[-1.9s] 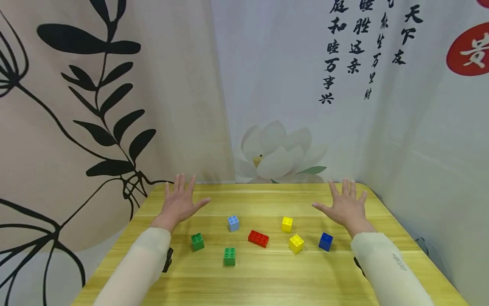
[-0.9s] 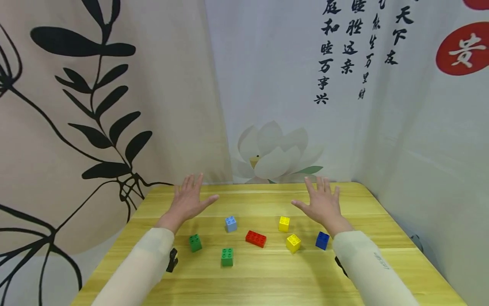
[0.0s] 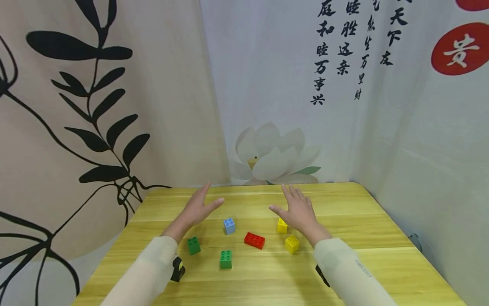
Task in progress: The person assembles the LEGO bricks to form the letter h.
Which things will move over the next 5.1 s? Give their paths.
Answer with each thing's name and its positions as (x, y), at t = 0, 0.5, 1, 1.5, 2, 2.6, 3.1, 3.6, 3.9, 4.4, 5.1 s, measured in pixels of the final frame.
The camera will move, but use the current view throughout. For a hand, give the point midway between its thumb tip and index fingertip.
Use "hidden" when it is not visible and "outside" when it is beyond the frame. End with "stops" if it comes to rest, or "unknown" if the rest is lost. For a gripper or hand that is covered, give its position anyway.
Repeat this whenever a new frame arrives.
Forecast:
left hand: (212, 189) (214, 193) (209, 200) (200, 206) (188, 215) (184, 230) (184, 239) (186, 243) (187, 244) (187, 244) (188, 240)
right hand: (272, 196) (263, 203) (252, 211) (244, 221) (235, 231) (227, 244) (222, 254) (222, 255) (222, 256) (226, 252) (226, 252)

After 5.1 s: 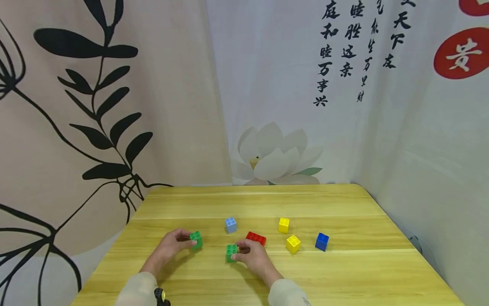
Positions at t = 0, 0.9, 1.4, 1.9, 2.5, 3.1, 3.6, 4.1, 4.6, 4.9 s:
green square brick: (196, 240) (211, 227) (217, 231) (222, 235) (227, 241) (229, 243) stops
left hand: (191, 239) (205, 224) (211, 228) (217, 232) (221, 238) (222, 241) stops

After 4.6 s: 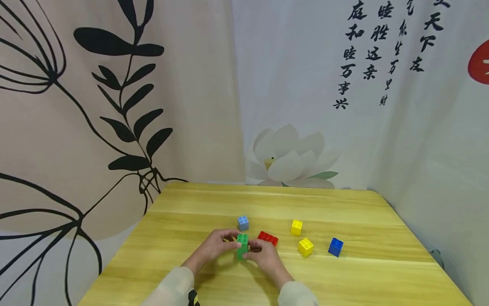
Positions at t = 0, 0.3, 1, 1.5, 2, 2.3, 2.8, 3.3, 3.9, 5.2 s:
left hand: (238, 239) (238, 239) (238, 237) (238, 237) (239, 237) (238, 238) (237, 237) (234, 218) (242, 203) (286, 202)
right hand: (239, 250) (239, 249) (240, 246) (241, 245) (242, 245) (243, 245) (250, 235) (271, 219) (304, 209) (345, 223)

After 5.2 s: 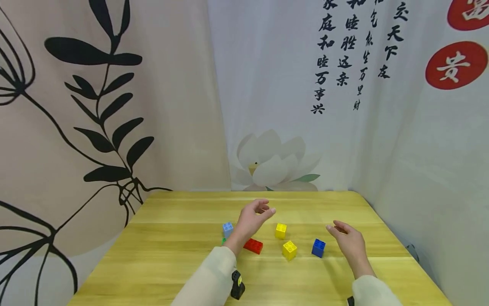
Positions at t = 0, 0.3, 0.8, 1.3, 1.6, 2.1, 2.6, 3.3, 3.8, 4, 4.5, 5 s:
dark blue square brick: (319, 248) (319, 248) (319, 248) (319, 248) (319, 248) (318, 247) (318, 246) (319, 247) (318, 246) (317, 245) (307, 239) (298, 233)
left hand: (268, 205) (276, 215) (277, 231) (283, 241) (284, 245) (286, 248) (285, 249) stops
right hand: (325, 223) (325, 227) (323, 235) (321, 240) (319, 241) (317, 243) (316, 244) (316, 244) (315, 243) (314, 241) (304, 235) (296, 230)

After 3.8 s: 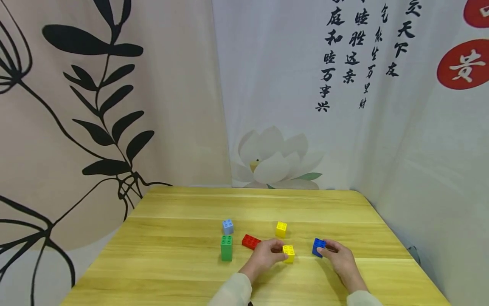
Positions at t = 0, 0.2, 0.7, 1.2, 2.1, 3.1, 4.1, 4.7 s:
dark blue square brick: (319, 247) (318, 246) (308, 240) (300, 234) (292, 241) (290, 244) stops
right hand: (316, 243) (315, 242) (305, 235) (297, 230) (289, 238) (288, 242) stops

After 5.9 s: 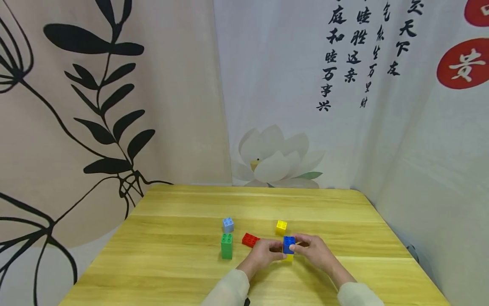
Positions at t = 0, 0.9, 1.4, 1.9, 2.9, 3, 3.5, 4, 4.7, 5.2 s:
left hand: (282, 251) (283, 251) (284, 250) (281, 244) (258, 204) (254, 202) (237, 196) (223, 202) (219, 223) (221, 234)
right hand: (285, 242) (286, 241) (286, 241) (286, 240) (288, 217) (286, 215) (270, 205) (250, 210) (247, 235) (252, 239)

